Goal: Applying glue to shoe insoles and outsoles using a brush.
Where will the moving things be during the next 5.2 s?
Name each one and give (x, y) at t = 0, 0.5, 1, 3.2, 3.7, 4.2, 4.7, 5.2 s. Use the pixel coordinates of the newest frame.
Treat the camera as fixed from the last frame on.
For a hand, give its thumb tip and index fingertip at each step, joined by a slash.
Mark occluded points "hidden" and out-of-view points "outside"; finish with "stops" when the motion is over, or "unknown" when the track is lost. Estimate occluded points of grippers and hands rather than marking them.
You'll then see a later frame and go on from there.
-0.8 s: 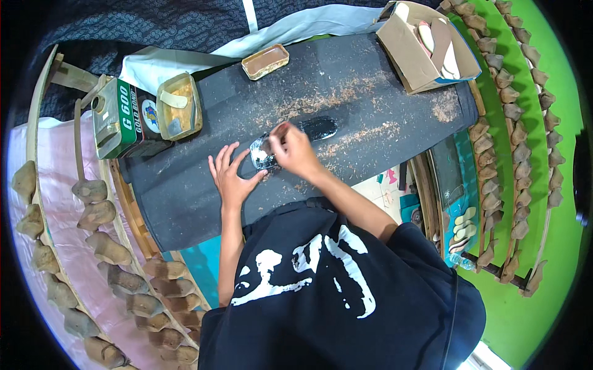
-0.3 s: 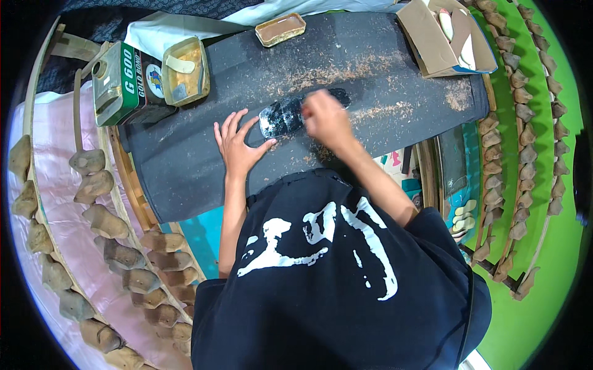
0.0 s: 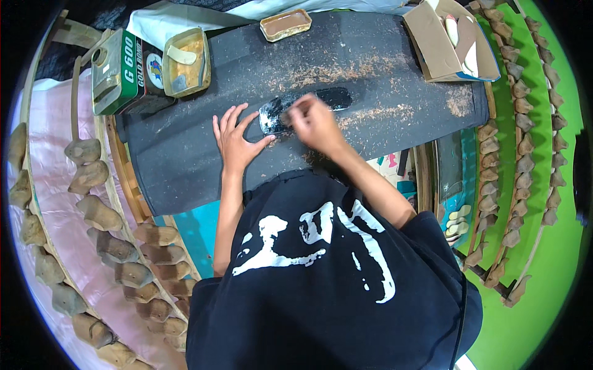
black shoe sole: (305, 108) (305, 108) (305, 108) (297, 83) (301, 91) (305, 100) (297, 111) (297, 114)
glue brush with red-tipped handle: (294, 114) (278, 130) (262, 104) (307, 63) (318, 76) (307, 111) (290, 131) (293, 124)
left hand: (271, 137)/(258, 115) (272, 137)/(257, 114) (272, 137)/(249, 105) (271, 120)/(257, 100) (259, 94)/(257, 88) (280, 133)/(266, 97) (265, 139)/(266, 103) (265, 139)/(267, 102)
right hand: (294, 114)/(297, 110) (285, 126)/(286, 122) (259, 111)/(261, 103) (297, 71)/(299, 65) (310, 83)/(313, 78) (303, 118)/(303, 110) (292, 126)/(285, 122) (295, 121)/(289, 117)

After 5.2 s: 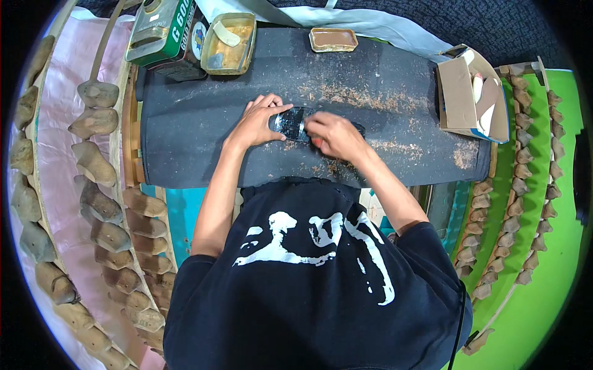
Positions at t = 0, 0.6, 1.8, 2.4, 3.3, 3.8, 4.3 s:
glue brush with red-tipped handle: (313, 135) (339, 125) (357, 137) (369, 137) (337, 125) (319, 96) (357, 33)
left hand: (280, 142)/(293, 107) (281, 142)/(292, 108) (276, 142)/(289, 108) (277, 143)/(289, 108) (283, 148)/(290, 112) (288, 144)/(286, 93) (320, 100)/(320, 55)
right hand: (316, 133)/(312, 128) (332, 133)/(331, 127) (352, 139)/(353, 133) (367, 139)/(369, 133) (332, 123)/(335, 118) (318, 95)/(320, 89) (347, 32)/(357, 33)

